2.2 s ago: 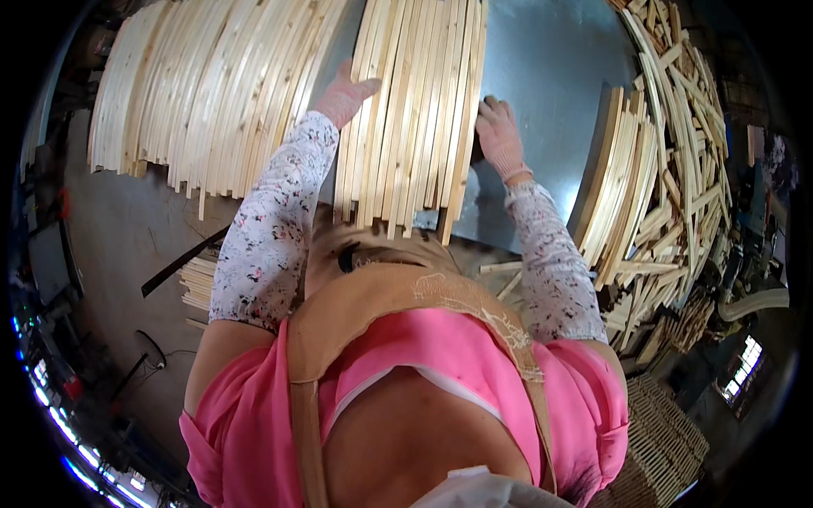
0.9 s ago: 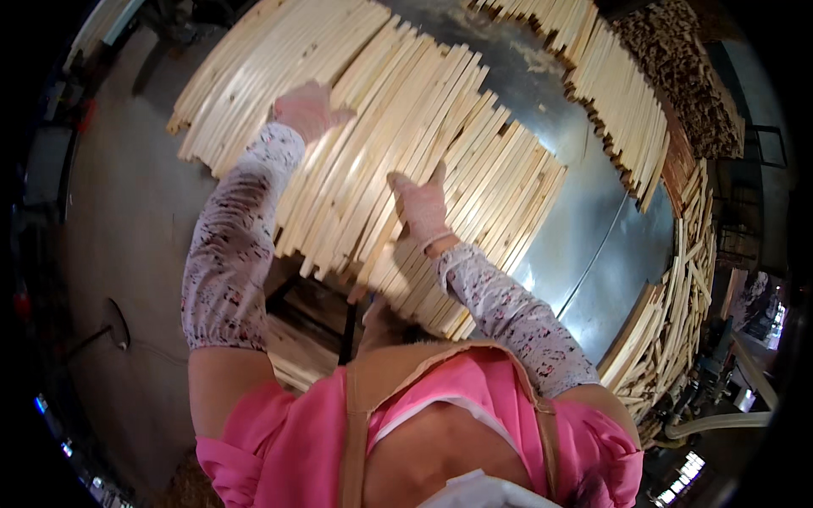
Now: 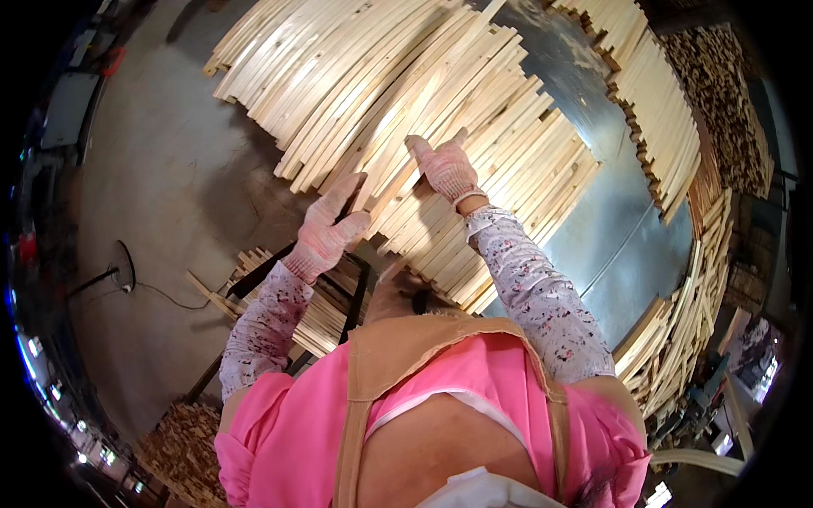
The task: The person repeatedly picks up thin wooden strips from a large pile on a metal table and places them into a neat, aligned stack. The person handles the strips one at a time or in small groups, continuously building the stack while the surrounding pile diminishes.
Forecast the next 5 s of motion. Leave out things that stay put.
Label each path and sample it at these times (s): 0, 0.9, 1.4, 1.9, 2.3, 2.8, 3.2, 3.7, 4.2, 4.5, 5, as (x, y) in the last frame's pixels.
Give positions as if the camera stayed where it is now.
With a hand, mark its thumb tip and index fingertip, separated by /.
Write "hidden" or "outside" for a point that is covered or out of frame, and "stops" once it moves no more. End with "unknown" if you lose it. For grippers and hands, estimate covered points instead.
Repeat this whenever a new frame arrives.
single pale wooden strip: (413, 159) (307, 323) (314, 282) (238, 324) (597, 366) (591, 454) (578, 423) hidden hidden hidden hidden
bundle of thin wooden strips: (645, 340) (645, 340) (645, 340) (645, 340) (645, 340) (645, 340) (645, 340) (645, 340) (616, 342) (618, 352) (599, 306)
wide tan wooden slat: hidden hidden hidden hidden hidden (631, 375) (631, 375) (631, 375) (631, 375) (626, 369) (605, 330)
left hand: (370, 217)/(364, 175) (312, 366)/(302, 356) (332, 275)/(334, 273) (262, 315)/(255, 311) (583, 368)/(580, 340) (591, 403)/(605, 398) (585, 405)/(596, 399) (601, 402)/(611, 394) (617, 350)/(613, 329) (608, 357)/(607, 333) (584, 311)/(574, 285)
right hand: (412, 144)/(464, 134) (478, 325)/(477, 309) (490, 335)/(488, 314) (487, 372)/(489, 350) (544, 384)/(577, 363) (584, 446)/(582, 447) (582, 416)/(575, 417) (581, 424)/(579, 424) (614, 391)/(619, 381) (621, 369)/(621, 362) (603, 332)/(613, 324)

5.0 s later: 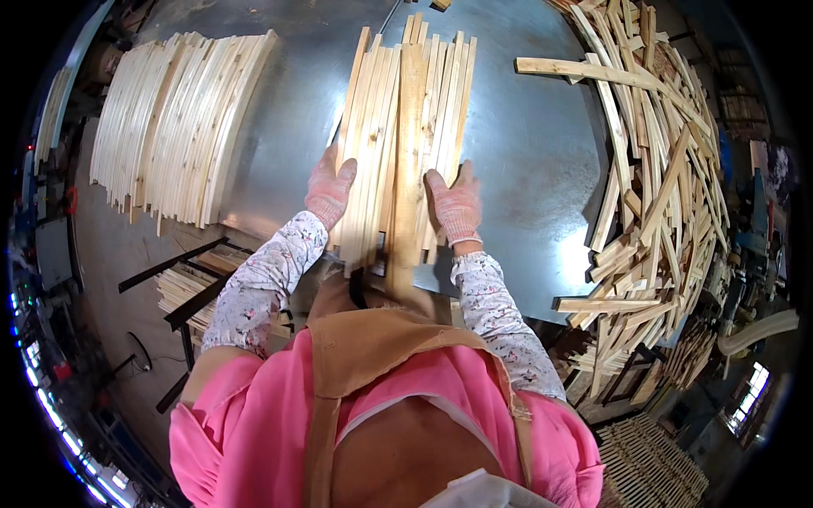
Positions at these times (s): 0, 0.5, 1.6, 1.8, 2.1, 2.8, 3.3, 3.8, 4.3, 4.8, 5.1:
bundle of thin wooden strips: (400, 146) (399, 147) (320, 2) (317, 17) (291, 154) (297, 146) (290, 159) stops
wide tan wooden slat: (408, 165) (492, 157) (361, 203) (361, 203) (361, 203) (361, 203) (361, 203) (395, 143) (248, 179) (128, 217) (146, 335)
thin pale wooden strip: hidden hidden hidden hidden hidden hidden (360, 164) (360, 164) (360, 164) (286, 99) (152, 332)
left hand: (359, 161)/(339, 144) (352, 136)/(332, 125) outside (217, 59)/(245, 25) (238, 132)/(243, 100) (277, 193)/(252, 167) (265, 192)/(256, 179) (258, 185)/(254, 174) (213, 225)/(207, 219) (281, 235)/(246, 207) (181, 328)/(177, 327)
right hand: (433, 174)/(465, 160) (474, 168)/(504, 141) outside (377, 66)/(407, 36) (337, 164)/(366, 123) (307, 55)/(314, 36) (406, 79)/(421, 68) (437, 150)/(464, 138) (330, 147)/(358, 131) (243, 168)/(251, 133) (226, 158)/(243, 136)

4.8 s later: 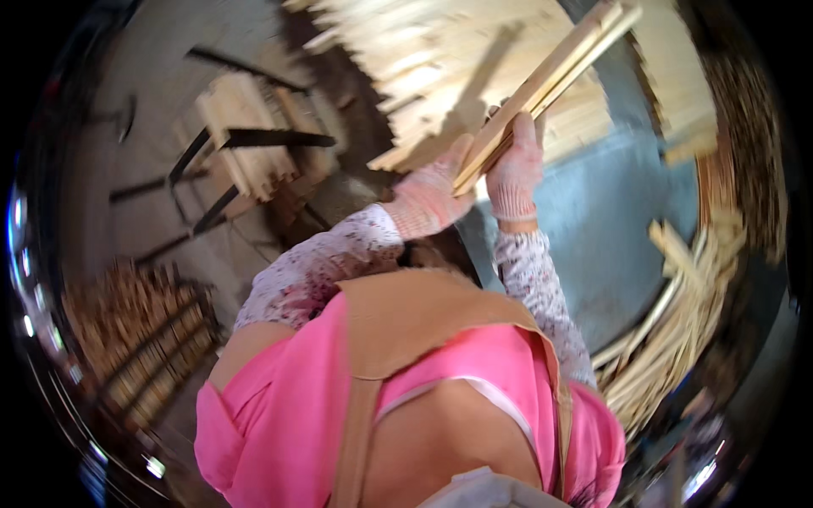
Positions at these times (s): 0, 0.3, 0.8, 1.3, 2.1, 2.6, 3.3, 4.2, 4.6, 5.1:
bundle of thin wooden strips: (495, 121) (495, 121) (495, 121) (498, 130) (513, 120) (501, 126) (516, 112) (509, 79) outside outside
wide tan wooden slat: (546, 99) (184, 124) (257, 133) hidden hidden hidden hidden hidden hidden hidden
thin pale wooden strip: (533, 86) (184, 121) (256, 137) hidden hidden hidden hidden hidden hidden hidden
flat pale wooden slat: hidden hidden hidden hidden hidden hidden (522, 78) (513, 46) outside outside
left hand: (462, 192)/(448, 132) (232, 151)/(225, 145) (282, 160)/(278, 158) (389, 120)/(363, 98) (372, 99)/(330, 87) (345, 53)/(346, 61) (436, 70)/(431, 40) (440, 24)/outside outside outside
right hand: (509, 122)/(531, 102) (507, 98)/(514, 89) (535, 163)/(553, 155) (490, 177)/(514, 181) (517, 186)/(533, 181) (515, 171)/(532, 173) (558, 180)/(571, 186) (552, 168)/(578, 160) outside/(523, 3) outside

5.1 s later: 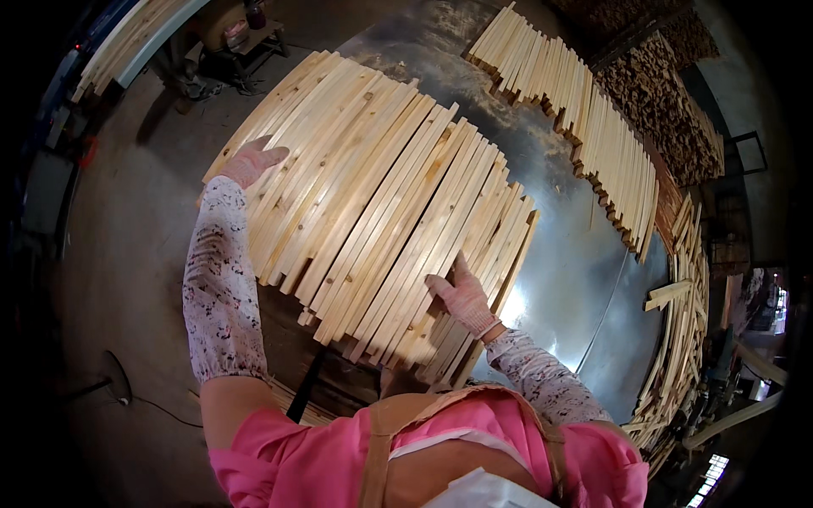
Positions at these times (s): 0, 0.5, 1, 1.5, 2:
flat pale wooden slat: (379, 203) (369, 212) (369, 212) (367, 167) (318, 152)
left hand: (289, 154)/(267, 138) (299, 149)/(278, 121) (346, 206)/(320, 159) (362, 221)/(338, 179) (307, 230)/(308, 217)
right hand: (426, 275)/(462, 249) (450, 274)/(469, 255) (459, 186)/(462, 171) (419, 90)/(428, 90) (511, 229)/(505, 208)

